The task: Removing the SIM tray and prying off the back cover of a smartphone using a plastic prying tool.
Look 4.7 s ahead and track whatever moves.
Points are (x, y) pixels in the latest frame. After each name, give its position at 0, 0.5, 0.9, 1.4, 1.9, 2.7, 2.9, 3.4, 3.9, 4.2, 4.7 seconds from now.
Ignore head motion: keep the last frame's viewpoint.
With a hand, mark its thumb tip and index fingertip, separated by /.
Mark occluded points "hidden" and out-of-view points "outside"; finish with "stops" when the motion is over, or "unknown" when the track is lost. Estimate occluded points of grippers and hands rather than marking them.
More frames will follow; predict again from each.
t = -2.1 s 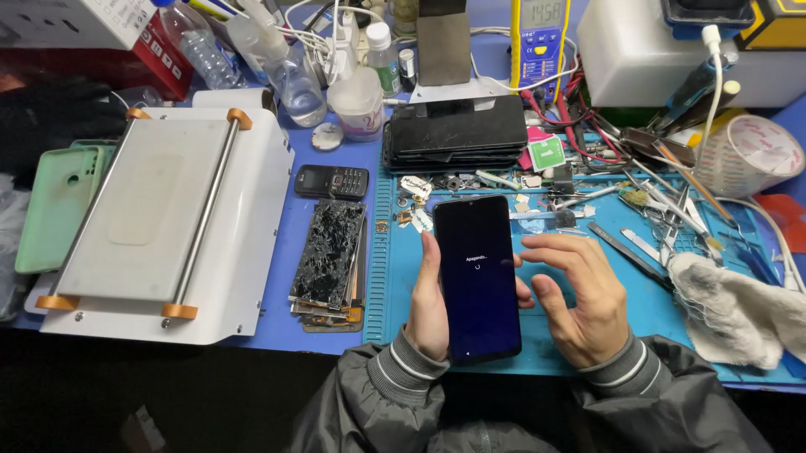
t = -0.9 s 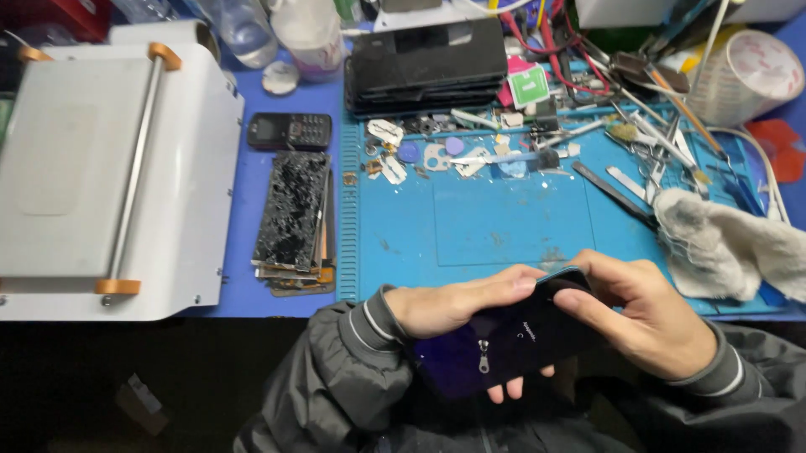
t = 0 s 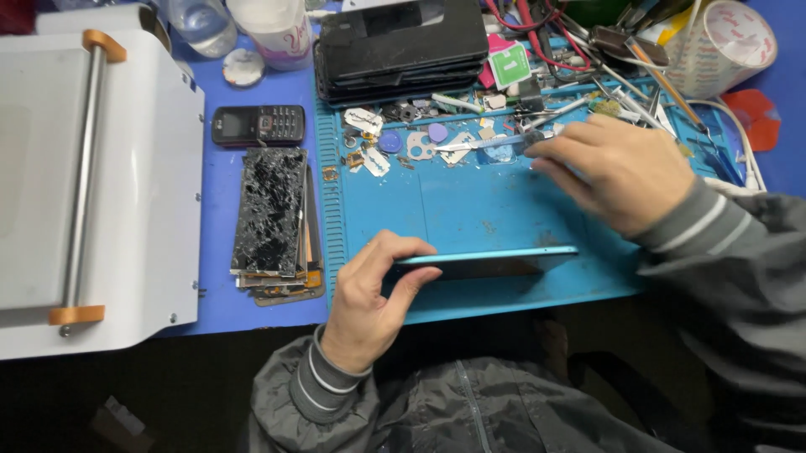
teal smartphone with black screen: (486, 264) (496, 269) (498, 270) (500, 269) (503, 267) (510, 257) (508, 258) (515, 249) (517, 252) (510, 252) (489, 253)
bent wire paper clip: hidden hidden hidden hidden hidden hidden (589, 245) (584, 229) (582, 232) (572, 227) (557, 219)
left hand: (437, 274)/(430, 257) (448, 283)/(443, 269) (452, 284)/(446, 269) (454, 282)/(449, 265) (458, 282)/(451, 264) (464, 272)/(463, 250) (469, 268)/(466, 247) (481, 269)/(481, 249) (483, 271)/(483, 251) (484, 273)/(479, 253) (473, 273)/(469, 258)
right hand: (543, 166)/(535, 148) (523, 159)/(538, 164) (530, 159)/(526, 137) (567, 171)/(561, 157) (574, 161)/(557, 150) (595, 233)/(591, 220) (601, 244)/(618, 239) (579, 234)/(613, 242) (577, 235)/(610, 241) (574, 236)/(580, 229) (565, 227)/(577, 227)

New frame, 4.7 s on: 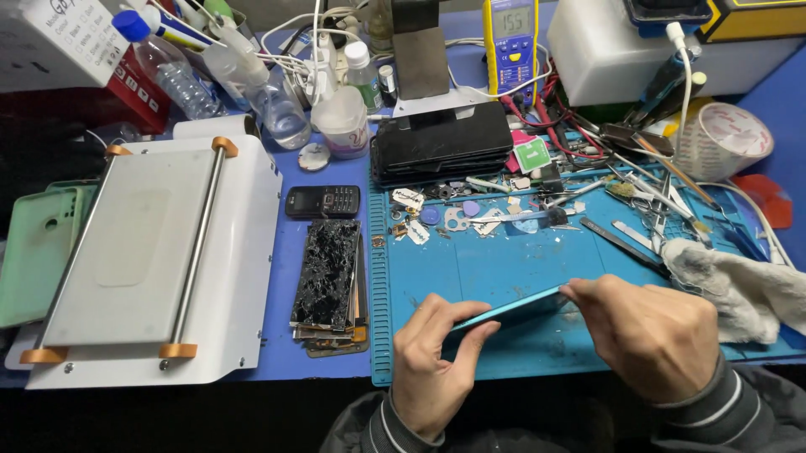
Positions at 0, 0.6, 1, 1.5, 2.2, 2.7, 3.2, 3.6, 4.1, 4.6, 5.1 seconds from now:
teal smartphone with black screen: (506, 311) (543, 283) (547, 332) (542, 330) (544, 330) (554, 318) (551, 315) (554, 316) (539, 265) (467, 316) (478, 336)
small SIM tray: hidden hidden hidden hidden (480, 277) (430, 279) (433, 281) (439, 278) stops
bent wire paper clip: (569, 282) (552, 274) (530, 305) (526, 304) (533, 295) (546, 284) (542, 283) (547, 279) (554, 237) (520, 235) (492, 233)
left hand: (492, 329)/(487, 314) (492, 313)/(498, 295) (487, 277)/(492, 297) (484, 289)/(480, 300) (478, 294)/(472, 299) (416, 294)/(408, 300) (420, 297)/(414, 307) (417, 288)/(410, 307) (535, 333)/(526, 298) (398, 280)/(405, 287) (422, 303)/(426, 308)
right hand: (575, 289)/(585, 289) (561, 282)/(562, 276) (541, 307)/(541, 304) (535, 308)/(537, 305) (545, 296)/(544, 292) (555, 287)/(557, 283) (552, 285)/(555, 280) (559, 283)/(558, 280) (570, 246)/(569, 237) (574, 326)/(568, 323) (510, 232)/(500, 217)

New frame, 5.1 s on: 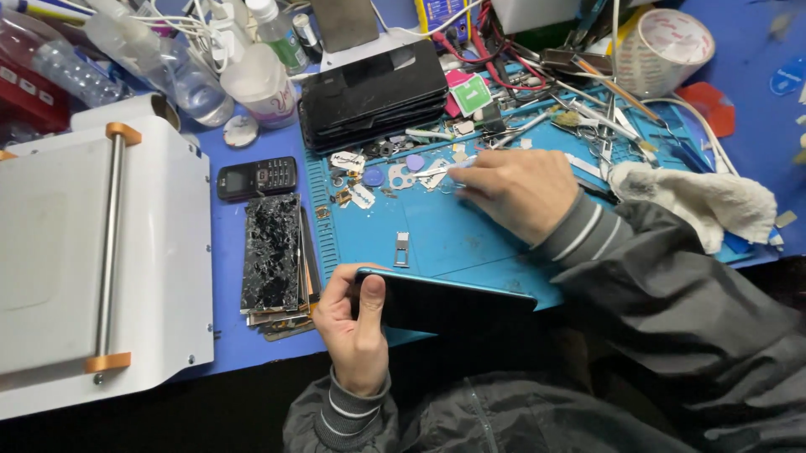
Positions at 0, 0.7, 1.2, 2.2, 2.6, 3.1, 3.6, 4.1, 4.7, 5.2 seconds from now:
teal smartphone with black screen: (443, 305) (460, 301) (460, 294) (462, 288) (461, 285) (463, 275) (452, 269) (454, 269) (452, 270) (457, 282)
white cleaning cloth: (695, 201) (672, 206) (665, 118) stops
long metal prying tool: hidden hidden hidden (638, 212) (645, 208) (650, 198) (652, 222) (640, 253) (636, 264) (636, 274)
left hand: (380, 279)/(387, 282) (390, 276)/(397, 274) (398, 273)/(404, 271) (415, 284)/(418, 273) (398, 281)/(408, 270) (405, 273)/(406, 262) (393, 266)/(393, 253) (392, 271)/(393, 256) (392, 269)/(393, 257) (389, 277)/(402, 265)
right hand: (469, 189)/(457, 174) (703, 204)/(707, 176) (668, 164)/(684, 152) (582, 222)/(581, 201) (593, 216)/(622, 200) (639, 194)/(644, 191) (584, 227)/(606, 221) (577, 262)/(617, 240) (570, 272)/(602, 253) (568, 292)/(578, 264)

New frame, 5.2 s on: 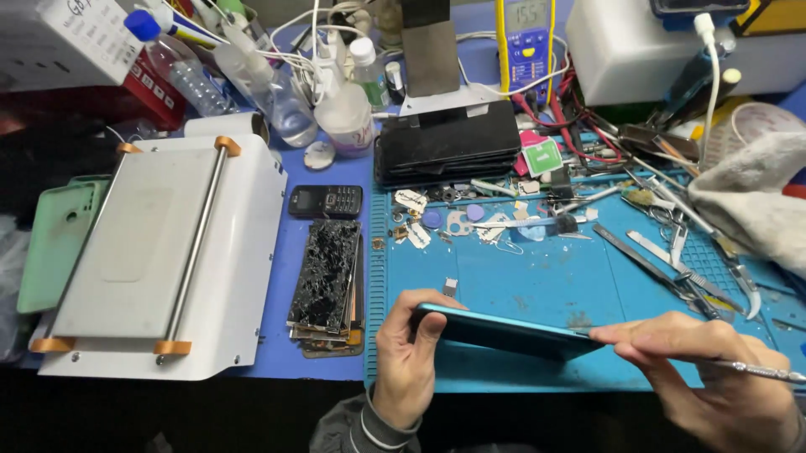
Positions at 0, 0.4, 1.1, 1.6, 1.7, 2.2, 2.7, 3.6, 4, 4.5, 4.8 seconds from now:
long metal prying tool: (712, 362) (708, 364) (704, 381) (696, 383) (696, 383) (691, 384) (690, 385) (691, 390) (687, 392) (679, 391) (698, 392)
right hand: (628, 366)/(643, 339) (618, 372)/(629, 341) (603, 369)/(628, 345) (598, 365)/(619, 342) (597, 367)/(619, 342) (595, 364)/(617, 342) (596, 365)/(619, 344) (596, 363)/(619, 342) (596, 360)/(618, 342) (590, 357)/(611, 340) (588, 356)/(616, 341)

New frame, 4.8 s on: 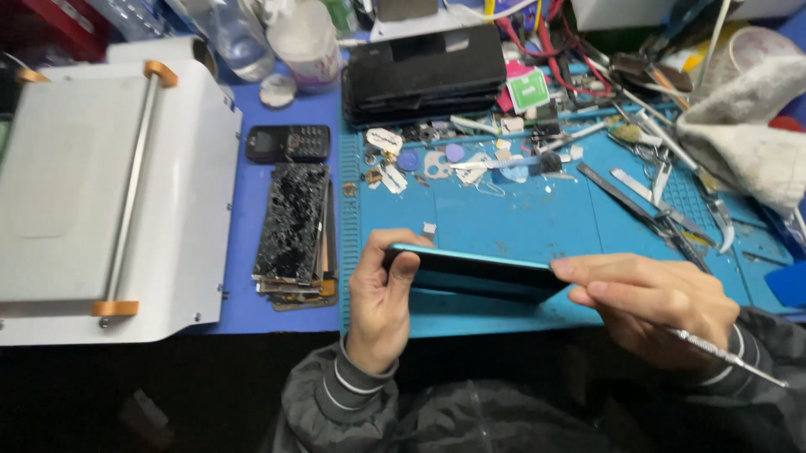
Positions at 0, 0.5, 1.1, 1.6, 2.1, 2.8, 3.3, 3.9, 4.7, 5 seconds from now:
teal smartphone with black screen: (479, 274) (480, 271) (476, 269) (473, 277) (472, 277) (471, 274) (470, 276) (470, 278) (468, 277) (460, 276)
long metal prying tool: (680, 333) (686, 331) (687, 351) (640, 358) (629, 352) (624, 335) (602, 339) (589, 357) (586, 337) (556, 369)
right hand: (571, 302)/(601, 286) (588, 299)/(616, 290) (576, 301)/(603, 293) (555, 310)/(569, 300) (547, 308)/(560, 298) (540, 300)/(551, 289) (526, 302)/(539, 294) (519, 317)/(520, 302) (506, 299)/(515, 291) (495, 308)/(504, 307)

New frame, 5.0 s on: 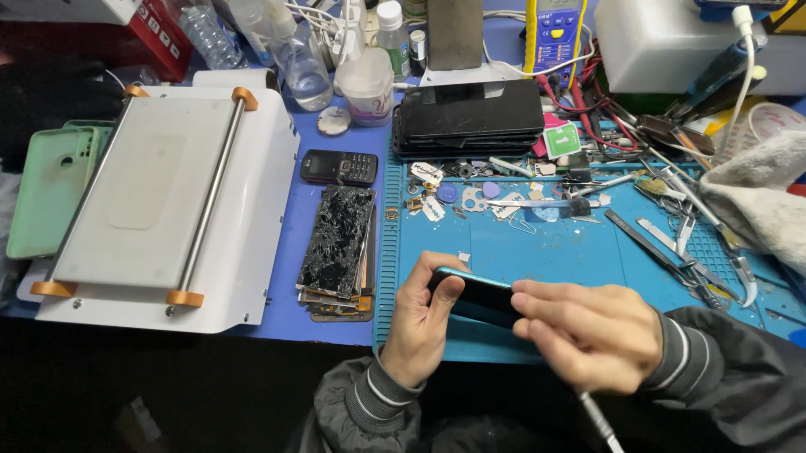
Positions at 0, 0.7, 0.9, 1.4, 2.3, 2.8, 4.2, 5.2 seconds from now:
teal smartphone with black screen: (494, 302) (489, 300) (485, 300) (475, 295) (526, 311) (526, 306) (499, 279) (502, 281)
long metal prying tool: (584, 396) (584, 383) (580, 373) (542, 393) (701, 253) (667, 321) (683, 323) (683, 323)
left hand: (462, 280)/(466, 280) (463, 279)/(466, 277) (464, 280)/(467, 277) (469, 280)/(468, 274) (471, 291)/(478, 288) (473, 288)/(478, 280) (489, 258)/(462, 231) (483, 254)/(462, 236)
right hand: (526, 334)/(536, 333) (531, 328)/(525, 307) (525, 319)/(515, 300) (496, 324)/(514, 334) (674, 279)/(677, 252) (701, 343)/(694, 306) (542, 313)/(553, 287) (544, 315)/(555, 289)

